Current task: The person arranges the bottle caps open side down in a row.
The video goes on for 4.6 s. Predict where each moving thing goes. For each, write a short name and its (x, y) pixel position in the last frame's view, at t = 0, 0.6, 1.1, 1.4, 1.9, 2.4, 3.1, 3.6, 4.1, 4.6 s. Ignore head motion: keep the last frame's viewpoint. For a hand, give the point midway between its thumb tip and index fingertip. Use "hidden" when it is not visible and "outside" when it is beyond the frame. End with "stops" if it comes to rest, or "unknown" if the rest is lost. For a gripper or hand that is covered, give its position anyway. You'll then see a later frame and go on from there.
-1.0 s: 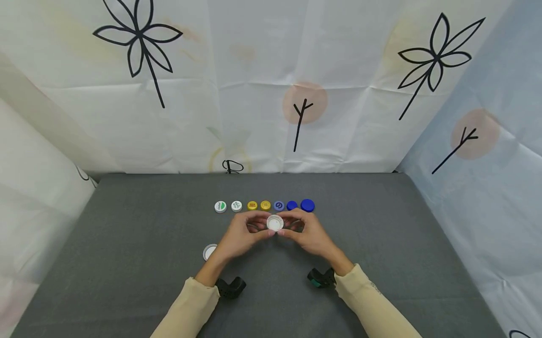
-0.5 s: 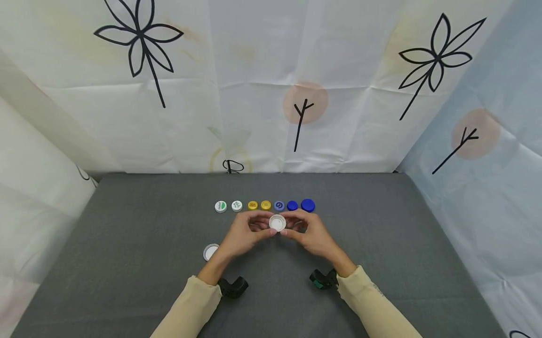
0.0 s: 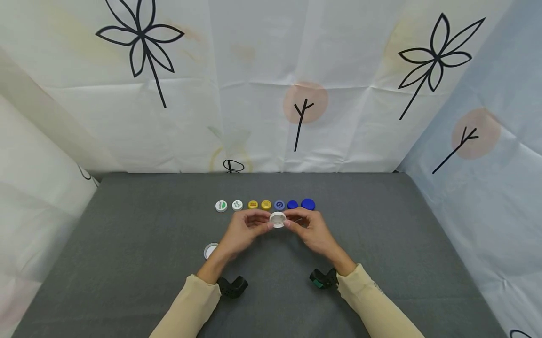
white plastic bottle cap: (278, 220) (276, 219) (275, 221) (277, 223) (307, 214) (328, 205) stops
left hand: (272, 223) (272, 220) (271, 223) (269, 226) (259, 230) (254, 232) (247, 232) (226, 235) (213, 251) (214, 254)
right hand: (280, 221) (279, 223) (274, 225) (276, 227) (306, 216) (329, 207) (329, 207) (327, 203) (285, 220) (246, 245)

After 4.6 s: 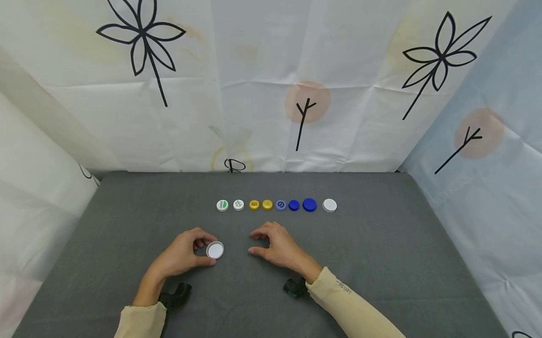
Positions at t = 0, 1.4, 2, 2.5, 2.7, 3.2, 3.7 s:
white cap with translucent rim: (215, 250) (269, 233) (273, 228) (273, 225) (273, 223) (272, 224) (269, 227)
left hand: (215, 254) (265, 235) (266, 227) (267, 225) (268, 225) (268, 226) (268, 229)
right hand: (248, 245) (272, 235) (276, 228) (277, 226) (277, 226) (276, 226) (273, 229)

